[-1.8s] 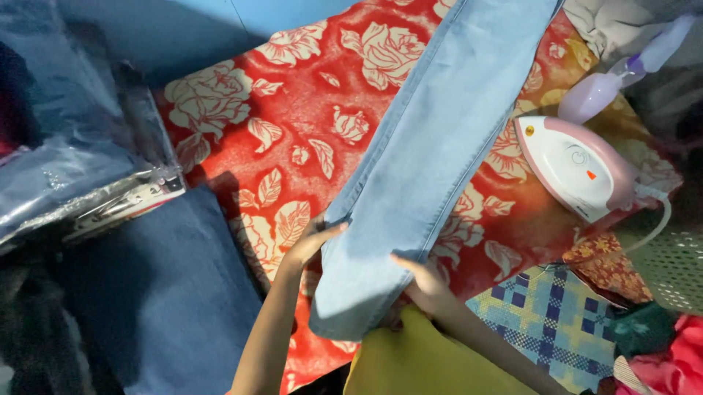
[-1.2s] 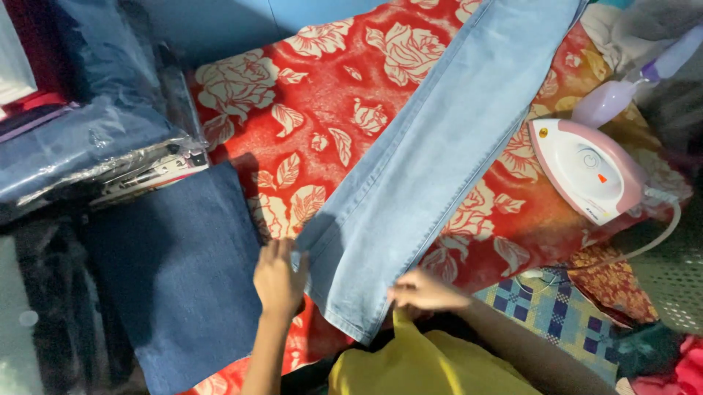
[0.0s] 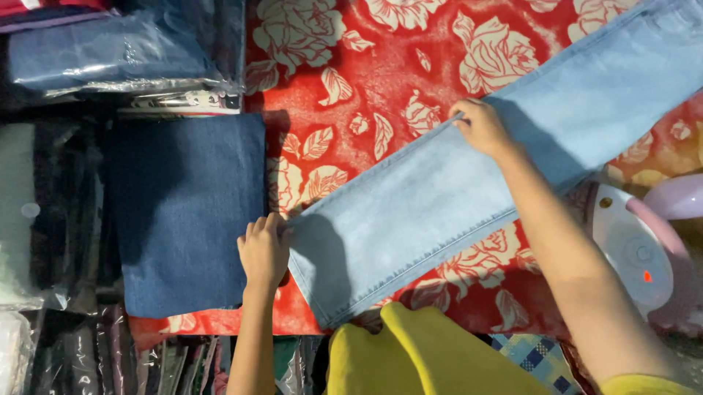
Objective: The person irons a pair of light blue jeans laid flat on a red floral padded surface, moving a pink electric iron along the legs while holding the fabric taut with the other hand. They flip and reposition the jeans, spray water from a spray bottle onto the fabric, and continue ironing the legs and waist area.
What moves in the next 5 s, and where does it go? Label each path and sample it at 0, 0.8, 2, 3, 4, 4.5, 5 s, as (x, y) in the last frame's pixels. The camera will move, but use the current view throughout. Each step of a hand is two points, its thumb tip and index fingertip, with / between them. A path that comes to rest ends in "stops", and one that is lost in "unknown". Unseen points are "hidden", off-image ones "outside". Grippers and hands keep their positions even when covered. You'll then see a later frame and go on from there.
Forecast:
light blue jeans: (511, 148) (502, 145) (506, 141) (492, 144) (494, 144) (494, 162) (505, 130)
pink and white electric iron: (643, 252) (628, 249) (576, 284) stops
left hand: (290, 235)/(281, 227) (287, 234)/(281, 253) (491, 213)/(504, 190) (498, 181)/(485, 142) (396, 171)/(360, 150) unknown
right hand: (453, 123)/(447, 114) (601, 189)/(630, 191) (584, 150)/(615, 142) (615, 155)/(625, 146) (620, 47)/(630, 40) outside/(620, 11) outside

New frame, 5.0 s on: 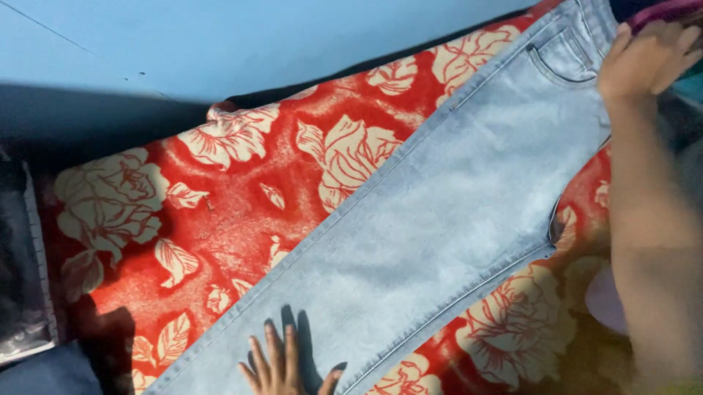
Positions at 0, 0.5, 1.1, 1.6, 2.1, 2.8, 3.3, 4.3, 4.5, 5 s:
light blue jeans: (423, 225) (405, 237) stops
lilac spray bottle: (607, 298) (607, 298) (607, 298) (669, 278) outside outside outside outside outside outside
left hand: (334, 367)/(274, 328) (357, 369)/(291, 322) (318, 365)/(271, 344) outside/(232, 388) outside/(210, 390) outside outside/(265, 381) (310, 393)/(267, 374) (308, 394)/(264, 376) outside
right hand: (629, 27)/(661, 30) (414, 176)/(416, 132) (493, 235)/(508, 202) (645, 222)/outside (499, 335)/(526, 321) outside outside outside outside outside

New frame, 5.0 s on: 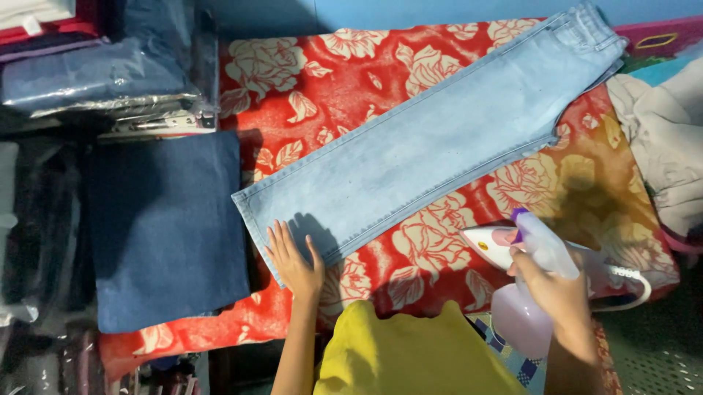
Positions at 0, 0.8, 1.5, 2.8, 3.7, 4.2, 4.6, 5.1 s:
pink and white electric iron: (536, 259) (536, 259) (536, 259) (536, 259) (437, 232) (325, 188) (302, 197) (296, 191)
lilac spray bottle: (533, 285) (434, 290) (514, 279) hidden (522, 182) stops
left hand: (307, 239)/(283, 223) (242, 277)/(235, 256) (246, 271)/(239, 253) (271, 256)/(253, 248) (260, 259)/(242, 246) (263, 266)/(250, 248) (260, 268)/(245, 248) (276, 272)/(246, 253)
right hand: (516, 251)/(517, 223) (417, 288)/(404, 280) (507, 252)/(501, 252) unknown

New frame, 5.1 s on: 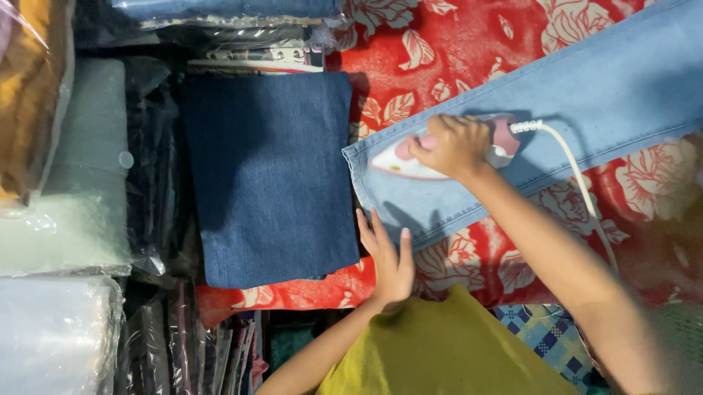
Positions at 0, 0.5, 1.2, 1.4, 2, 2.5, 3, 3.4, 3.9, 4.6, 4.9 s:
pink and white electric iron: (445, 148) (453, 146) (466, 160) (461, 177) (485, 137) (444, 137) (445, 137) (474, 138) (564, 112) (568, 118) (562, 125)
left hand: (403, 232)/(373, 207) (349, 187)/(361, 158) (356, 183)/(362, 159) (357, 182)/(361, 158) (358, 182)/(355, 154) (346, 179)/(354, 153) (343, 176)/(354, 152) (348, 177)/(356, 150) (447, 175)/(416, 144) (447, 176)/(416, 144) (439, 178)/(417, 148)
right hand: (412, 140)/(438, 137) (415, 142)/(442, 138) (425, 162)/(444, 161) (428, 187)/(444, 183) (455, 115)/(476, 122) (405, 125)/(427, 125) (401, 137)/(422, 133) (429, 134)/(451, 131) (518, 101)/(542, 101) (513, 110)/(537, 110) (500, 124)/(517, 121)

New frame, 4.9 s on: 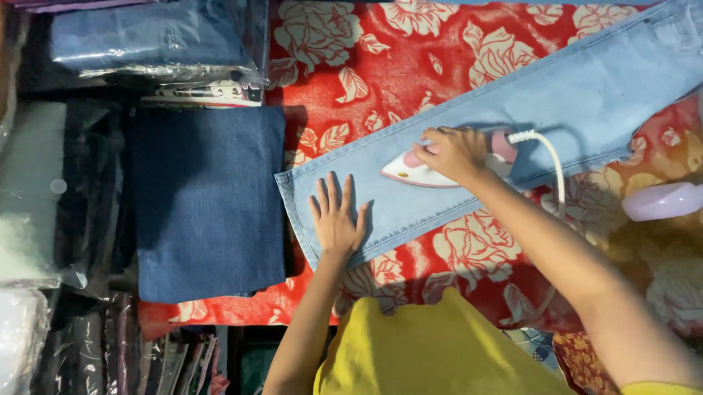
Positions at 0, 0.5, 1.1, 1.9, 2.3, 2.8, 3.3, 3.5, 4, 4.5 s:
pink and white electric iron: (453, 158) (441, 159) (446, 152) (466, 160) (556, 114) (528, 117) (490, 128) (514, 134) (507, 142) (476, 163)
left hand: (368, 204)/(348, 176) (365, 203)/(342, 178) (365, 204)/(339, 179) (381, 193)/(349, 174) (423, 193)/(381, 162) (422, 192)/(381, 162) (415, 192)/(380, 163) (413, 196)/(386, 164) (411, 196)/(386, 166) (403, 194)/(385, 167)
right hand: (416, 153)/(433, 150) (408, 151)/(422, 151) (409, 146)/(430, 145) (431, 155)/(440, 156) (526, 100)/(542, 101) (492, 114)/(508, 115) (452, 123)/(472, 121) (477, 141)/(497, 138) (473, 128)/(493, 129) (443, 165)/(461, 161)

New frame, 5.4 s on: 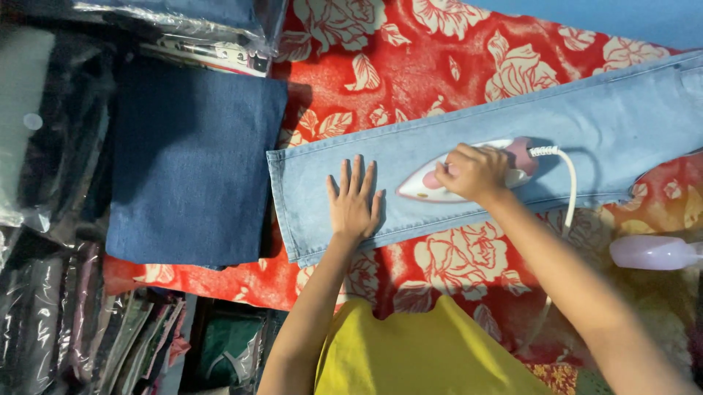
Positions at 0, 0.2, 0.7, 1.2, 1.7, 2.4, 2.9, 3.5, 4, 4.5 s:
pink and white electric iron: (469, 172) (467, 169) (470, 179) (468, 166) (435, 158) (416, 185) (451, 176) (443, 154) (365, 164) (444, 175)
left hand: (381, 192)/(374, 163) (380, 191)/(373, 163) (379, 193)/(372, 164) (378, 194)/(372, 165) (348, 202)/(333, 174) (336, 194)/(320, 170) (339, 196)/(319, 168) (339, 198)/(317, 173) (294, 226)/(274, 206) (294, 212)/(265, 203)
right hand: (438, 159)/(454, 164) (438, 145)/(456, 152) (440, 173)/(456, 175) (436, 158)/(454, 159) (404, 131)/(424, 138) (378, 189)/(397, 189) (421, 172)/(436, 176) (409, 127)/(428, 134) (320, 150)/(336, 148) (407, 174)/(429, 171)

